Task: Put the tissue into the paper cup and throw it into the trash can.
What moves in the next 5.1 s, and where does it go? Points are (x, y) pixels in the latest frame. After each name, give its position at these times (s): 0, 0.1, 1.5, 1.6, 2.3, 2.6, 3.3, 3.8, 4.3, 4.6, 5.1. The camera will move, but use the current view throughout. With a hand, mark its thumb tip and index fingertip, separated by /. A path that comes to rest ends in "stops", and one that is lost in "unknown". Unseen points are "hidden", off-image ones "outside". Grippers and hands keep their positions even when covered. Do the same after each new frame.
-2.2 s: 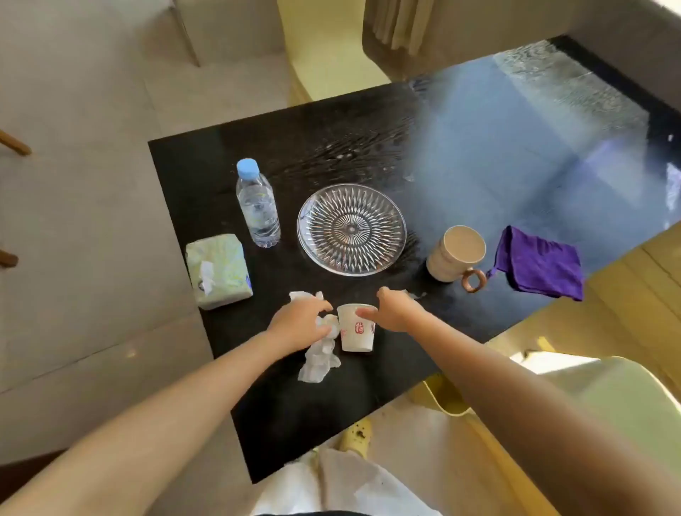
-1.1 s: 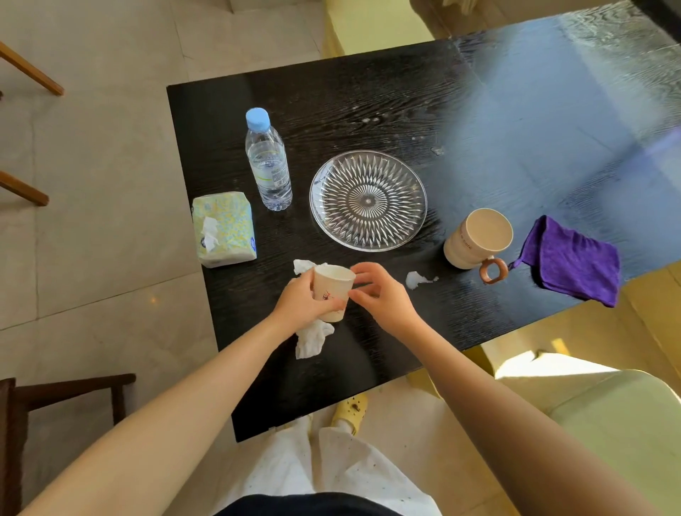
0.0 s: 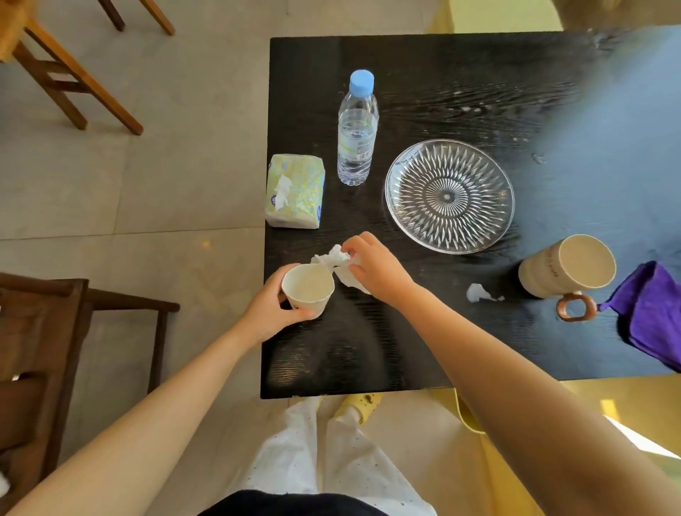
white paper cup with red logo: (309, 290) (304, 292) (351, 285) (358, 284) (380, 287) (392, 284) (489, 360) (563, 413) (497, 399) (468, 383) (455, 374)
crumpled white tissue: (343, 266) (335, 262) (348, 283) (355, 282) hidden hidden hidden hidden hidden hidden hidden
left hand: (318, 314)/(306, 267) (314, 315)/(300, 270) (357, 309)/(355, 261) (363, 308)/(363, 259) (387, 306)/(392, 267) (399, 307)/(410, 266) (516, 358)/(525, 352) (608, 440)/(616, 415) (565, 378)/(592, 346) stops
right hand: (355, 261)/(345, 249) (355, 258)/(345, 240) (370, 292)/(349, 261) (362, 302)/(354, 269) (379, 331)/(365, 291) (413, 309)/(407, 271) (510, 374)/(522, 359) (611, 445)/(615, 445) (524, 420)/(528, 417) (491, 399)/(495, 398) (491, 395)/(496, 389)

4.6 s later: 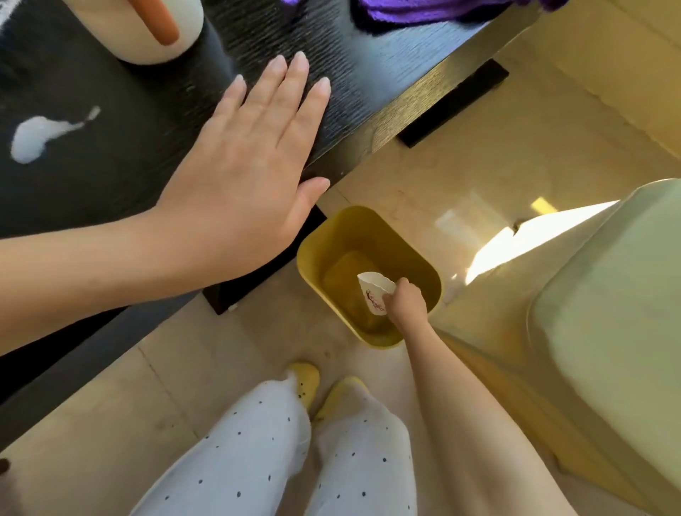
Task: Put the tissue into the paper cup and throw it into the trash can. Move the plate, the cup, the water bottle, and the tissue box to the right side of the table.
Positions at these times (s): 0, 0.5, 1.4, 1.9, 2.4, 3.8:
white paper cup with red logo: (376, 293) (361, 292) stops
beige mug with brown handle: (138, 23) (138, 23) (138, 23) outside outside outside
left hand: (318, 172)/(310, 70) (323, 173)/(312, 74) (167, 156)/(225, 136) outside outside outside
right hand: (388, 294)/(394, 289) (383, 290)/(389, 278) (287, 84)/(325, 111) outside outside outside

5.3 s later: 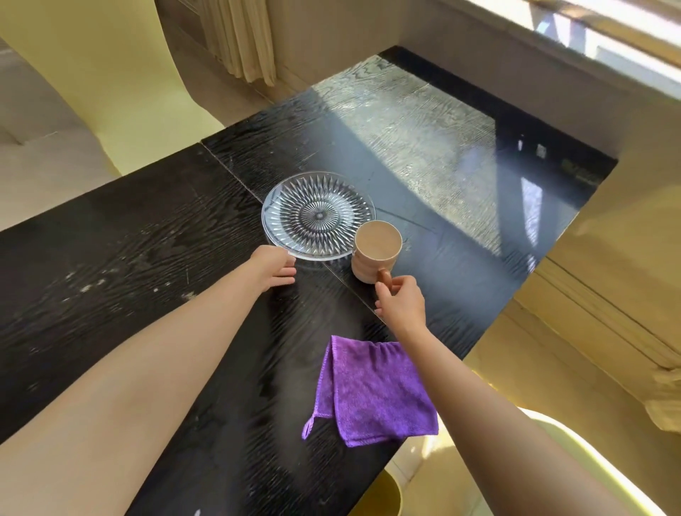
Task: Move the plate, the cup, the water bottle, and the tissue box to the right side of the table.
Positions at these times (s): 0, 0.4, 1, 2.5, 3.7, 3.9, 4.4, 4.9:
water bottle with blue cap: outside outside outside outside (418, 349) (444, 341) (466, 278) (465, 246)
green-yellow soft tissue pack: outside outside outside outside (280, 357) (324, 349) (395, 327) (427, 311)
left hand: (292, 262)/(292, 258) (275, 309)/(277, 298) (82, 471)/(108, 445) outside (294, 390)/(264, 316) (329, 384)/(314, 312) (392, 350)/(390, 301) (423, 330)/(419, 300)
right hand: (380, 281)/(387, 282) (357, 328)/(369, 342) (164, 441)/(210, 428) outside (424, 381)/(448, 329) (451, 362)/(481, 327) (460, 270)/(488, 252) (464, 237)/(487, 216)

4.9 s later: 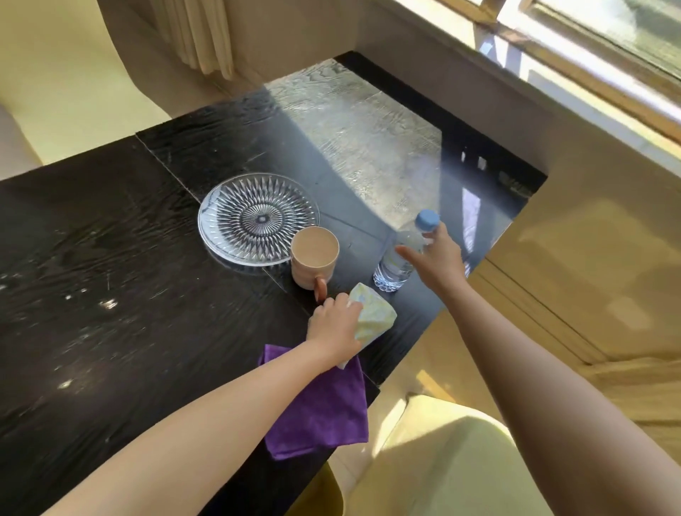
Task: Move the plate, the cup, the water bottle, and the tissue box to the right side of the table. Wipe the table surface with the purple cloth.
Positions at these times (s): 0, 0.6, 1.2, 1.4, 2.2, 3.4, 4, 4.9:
water bottle with blue cap: (404, 253) (383, 228) (389, 227) stops
green-yellow soft tissue pack: (364, 318) (374, 299) (368, 301) stops
purple cloth: (319, 406) (319, 406) (317, 400) (312, 402) (294, 454) outside outside outside
left hand: (359, 337)/(357, 307) (380, 317)/(373, 284) (316, 371)/(313, 334) (316, 370)/(307, 346) (301, 442)/(309, 403) outside outside outside
right hand: (398, 245)/(421, 226) (380, 226)/(402, 202) (381, 312)/(380, 316) (342, 359)/(355, 360) (302, 382)/(281, 396) outside (118, 476)/(136, 442) outside

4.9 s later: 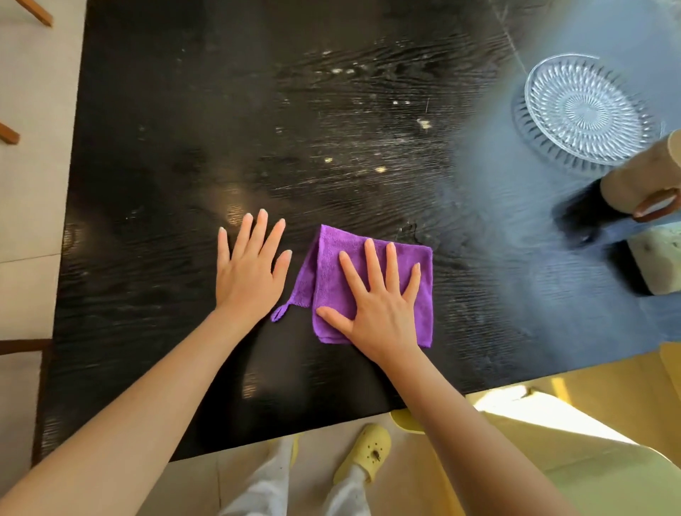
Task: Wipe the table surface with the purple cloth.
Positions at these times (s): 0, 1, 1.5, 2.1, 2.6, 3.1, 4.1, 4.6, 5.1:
purple cloth: (369, 286) (404, 232) (399, 238) (361, 312) (419, 229) (389, 237) (334, 245) (218, 174) (176, 177)
left hand: (284, 251)/(275, 220) (286, 250)/(275, 220) (287, 251)/(276, 221) (286, 250)/(277, 219) (286, 250)/(277, 221) (287, 251)/(277, 222) (173, 284)/(145, 251) (158, 288)/(124, 255) (161, 290)/(133, 260)
right hand: (323, 305)/(346, 253) (409, 238)/(401, 233) (371, 227)/(377, 201) (326, 317)/(333, 276) (401, 223)/(408, 196) (367, 229)/(378, 202) (307, 242)/(306, 211) (206, 168)/(208, 146) (150, 191)/(142, 167)

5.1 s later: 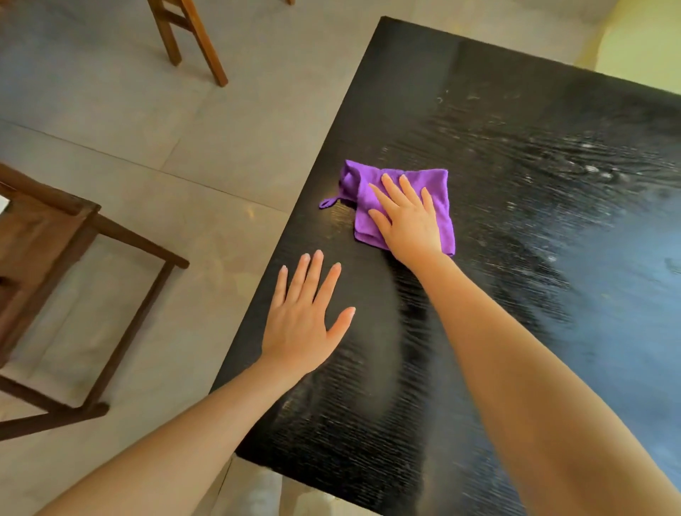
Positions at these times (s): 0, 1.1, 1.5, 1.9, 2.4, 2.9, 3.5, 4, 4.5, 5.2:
purple cloth: (399, 206) (433, 435) (432, 437) (477, 464) outside outside outside outside outside outside
left hand: (347, 307)/(332, 265) (349, 301)/(334, 262) (425, 380)/(436, 347) (454, 416)/(446, 405) outside outside outside outside outside outside
right hand: (373, 209)/(373, 184) (389, 427)/(412, 382) (480, 419)/(488, 389) (554, 478)/(550, 469) outside outside outside outside outside outside

